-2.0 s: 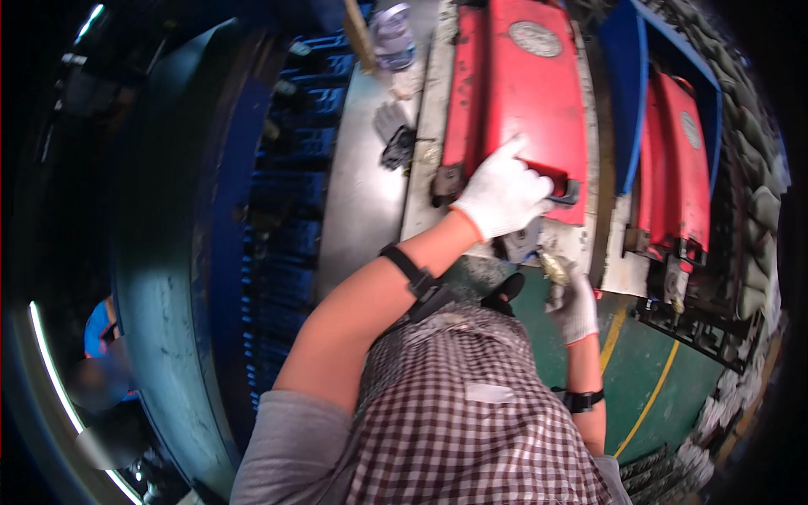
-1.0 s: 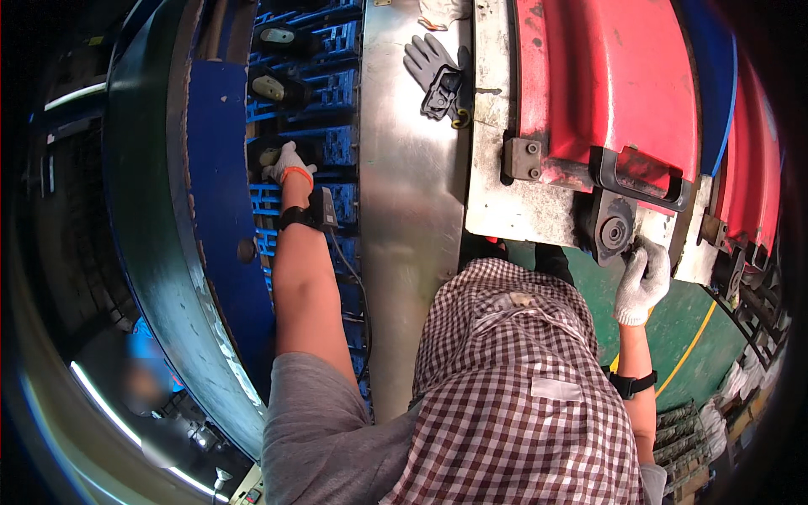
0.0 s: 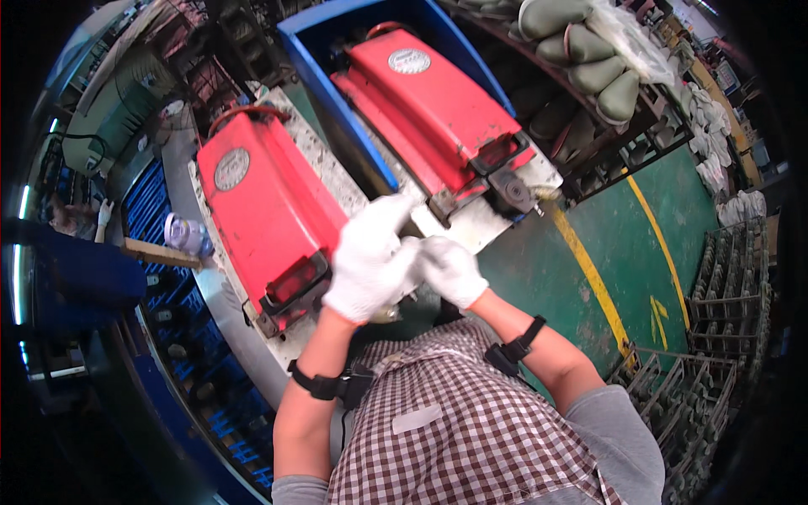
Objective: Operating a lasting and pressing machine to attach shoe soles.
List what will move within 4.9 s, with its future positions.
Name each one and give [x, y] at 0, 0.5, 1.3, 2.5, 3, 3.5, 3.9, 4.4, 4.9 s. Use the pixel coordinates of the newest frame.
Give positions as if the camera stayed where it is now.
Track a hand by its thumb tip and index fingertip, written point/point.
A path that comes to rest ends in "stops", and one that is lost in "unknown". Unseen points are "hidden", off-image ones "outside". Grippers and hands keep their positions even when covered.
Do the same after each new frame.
red press lid with a white round label: [429, 111] [438, 112] [450, 65] [445, 12] stops
dark locking lever with a brass-colored handle: [535, 194] [530, 214] [528, 226] stops
black perforated shoe on a green last: hidden hidden hidden [410, 266] [341, 320] [281, 385] [276, 423] [245, 409] [261, 402]
left hand: [409, 240]/[412, 200] [493, 196]/[507, 168] [492, 88]/[491, 45] [320, 256]/[340, 220] [269, 301]/[285, 262] [238, 378]/[237, 351] [241, 420]/[250, 400] [269, 409]/[281, 382] [285, 401]/[289, 385]
right hand: [420, 260]/[414, 253] [530, 204]/[535, 208] [461, 162]/[467, 123] [477, 246]/[443, 252] [438, 290]/[407, 289] [383, 295]/[362, 319] [358, 330]/[338, 332] [288, 377]/[288, 367] [297, 368]/[299, 375]

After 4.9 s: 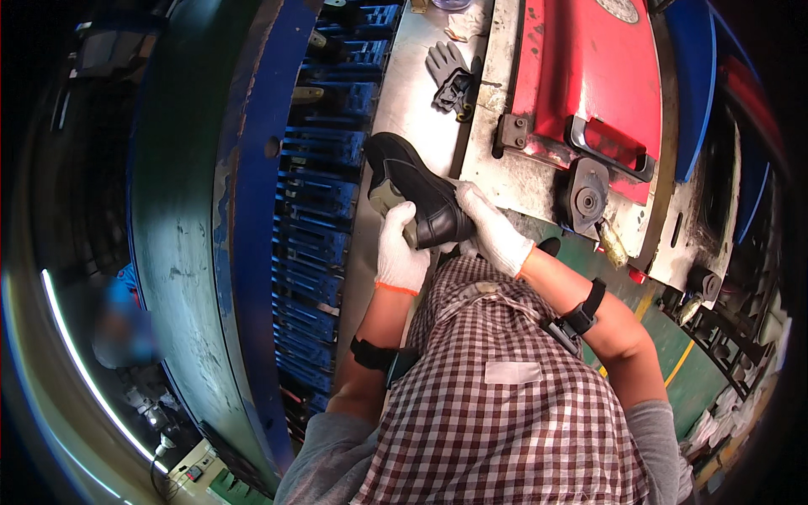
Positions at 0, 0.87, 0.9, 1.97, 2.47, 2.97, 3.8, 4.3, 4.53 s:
black perforated shoe on a green last: [414, 192] [316, 171] [312, 161] [290, 339] [276, 340] [293, 391] hidden hidden hidden
black shoe on a green last: hidden hidden hidden hidden hidden [298, 315] [548, 266] [636, 247] [687, 187]
left hand: [406, 203]/[418, 190] [305, 164]/[304, 163] [302, 156]/[302, 157] [288, 330]/[302, 327] [290, 323]/[300, 324] [295, 313]/[308, 305] [457, 265]/[480, 209] [625, 165]/[669, 144] unknown
right hand: [462, 188]/[443, 191] [589, 211]/[593, 185] [589, 210]/[593, 184] [613, 204]/[614, 180] [624, 199]/[624, 174] [613, 194]/[614, 170] [643, 238]/[570, 228] [640, 301]/[647, 242] [682, 207]/[700, 186]

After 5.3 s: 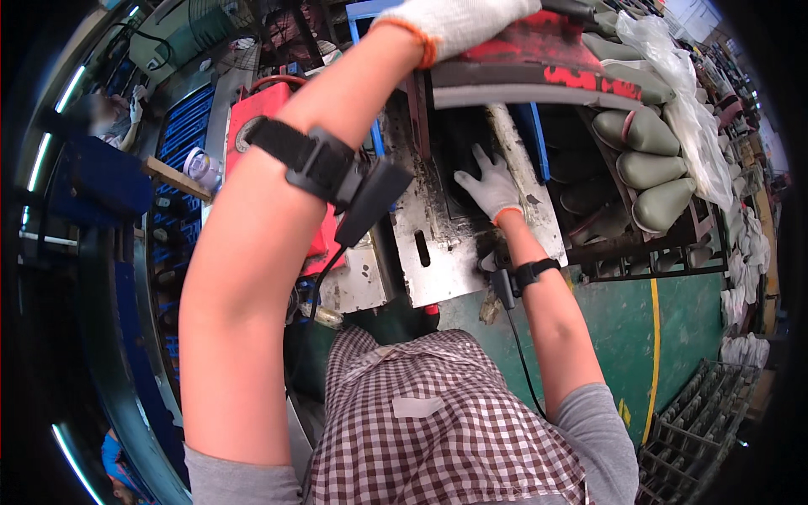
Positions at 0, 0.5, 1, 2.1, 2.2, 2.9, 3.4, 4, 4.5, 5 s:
red press lid with a white round label: [530, 57] [471, 120] [460, 126] [452, 132] stops
dark locking lever with a brass-colored handle: [490, 298] [495, 291] [536, 267] [527, 271] stops
left hand: [530, 5]/outside [497, 216]/[499, 198] [483, 237]/[490, 219] [308, 272]/[298, 262] stops
right hand: [463, 176]/[484, 145] [520, 288]/[505, 290] [566, 272]/[546, 277] [313, 316]/[322, 310] stops

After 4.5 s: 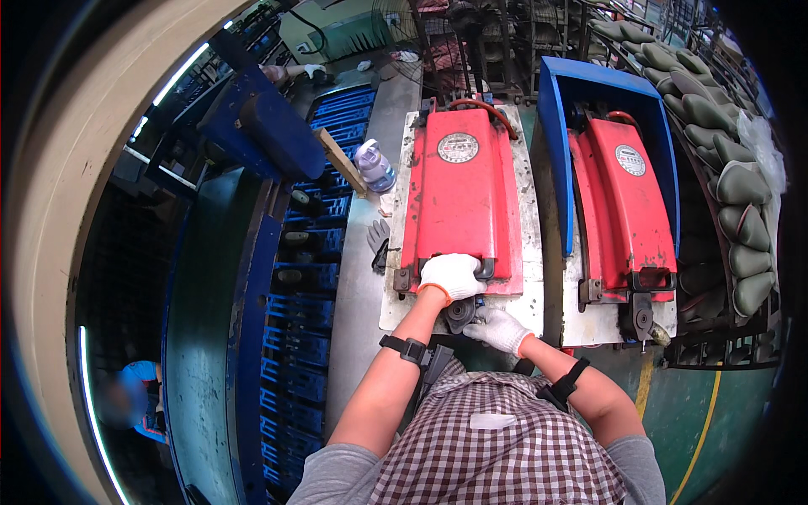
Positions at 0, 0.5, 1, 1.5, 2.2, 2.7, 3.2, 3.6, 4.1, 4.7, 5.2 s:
red press lid with a tarnished round label: [461, 197] [461, 197] [461, 197] [461, 197] [461, 197] [461, 197] [461, 197] [461, 197] [462, 196] [466, 192] [472, 124]
metal locking lever with a brass-colored handle: [473, 321] [473, 321] [473, 321] [473, 321] [473, 321] [473, 321] [473, 321] [474, 321] [478, 337] [444, 336] [455, 337]
right hand: [466, 330]/[470, 326] [465, 330]/[470, 326] [465, 330]/[469, 327] [465, 329]/[469, 327] [465, 329]/[469, 327] [465, 330]/[470, 328] [465, 329]/[469, 327] [466, 329]/[473, 329] [472, 336]/[476, 343] [436, 356]/[452, 368] [457, 233]/[470, 197]

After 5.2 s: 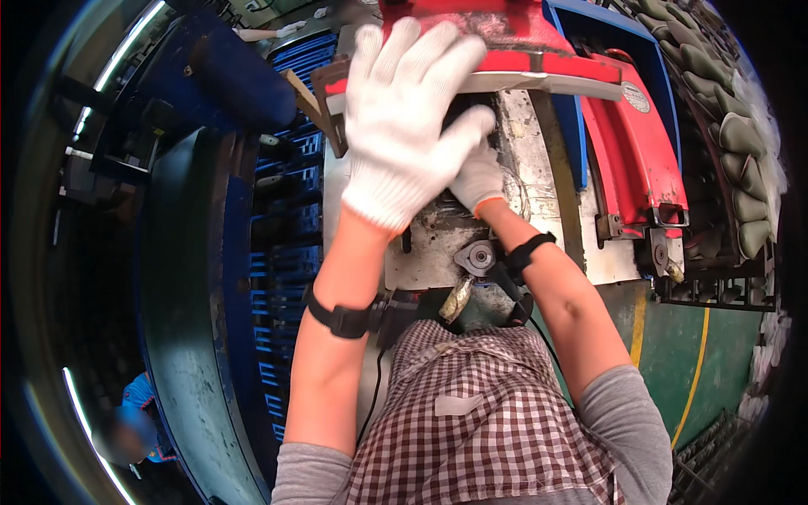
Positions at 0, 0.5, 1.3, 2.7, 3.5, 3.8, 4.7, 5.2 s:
red press lid with a tarnished round label: [473, 44] [481, 61] [481, 61] hidden [530, 57] [520, 84] [481, 132] [486, 128]
metal locking lever with a brass-colored handle: [460, 293] [460, 293] [460, 293] [460, 293] [460, 293] [460, 293] [505, 299] [532, 272]
black shoe on a green last: [465, 126] [390, 223] [281, 302] [281, 271] hidden hidden hidden hidden
black shoe on a green last: hidden hidden hidden [386, 254] [474, 145] [484, 154] hidden hidden
left hand: [479, 111]/[479, 48] [428, 265]/[399, 234] [277, 292]/[272, 310] [390, 315]/[399, 285] [514, 2]/outside [533, 32]/[514, 24] [527, 222]/[509, 216] [531, 219]/[496, 217]
right hand: [449, 172]/[460, 132] [429, 242]/[421, 211] [475, 254]/[472, 241] [423, 321]/[414, 261] [456, 160]/[468, 130] [536, 229]/[534, 221] [496, 278]/[479, 289] [647, 244]/[645, 236]

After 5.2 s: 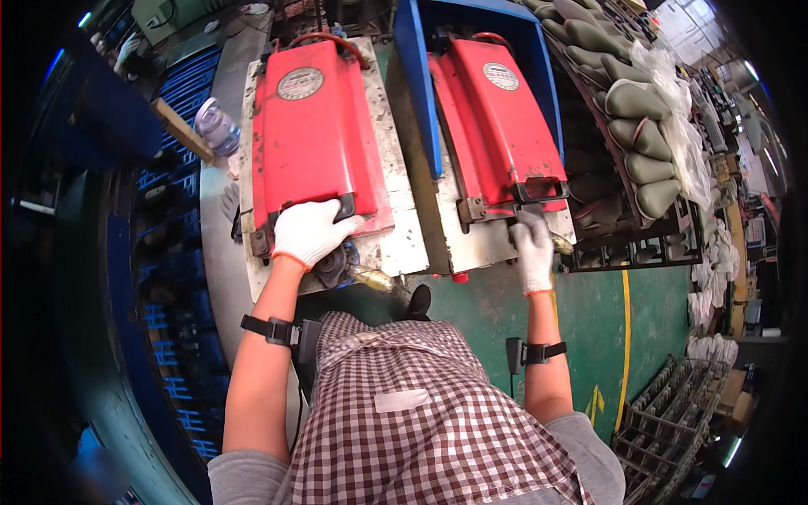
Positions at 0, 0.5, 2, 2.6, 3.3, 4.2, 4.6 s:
red press lid with a white round label: [502, 124] [502, 124] [502, 124] [502, 124] [502, 124] [575, 77] [596, 50]
dark locking lever with a brass-colored handle: [555, 241] [552, 242] [551, 244] [550, 240] [550, 241] [538, 260] [538, 260]
left hand: [361, 222]/[330, 224] [361, 220]/[327, 222] [360, 217]/[330, 222] [359, 213]/[330, 218] [355, 208]/[334, 208] [570, 106]/[573, 86] [517, 55]/[507, 30]
right hand: [519, 226]/[517, 218] [560, 221]/[558, 227] [563, 226]/[559, 229] [562, 223]/[559, 225] [556, 228]/[554, 234] [487, 155]/[508, 129] [537, 184]/[513, 176]

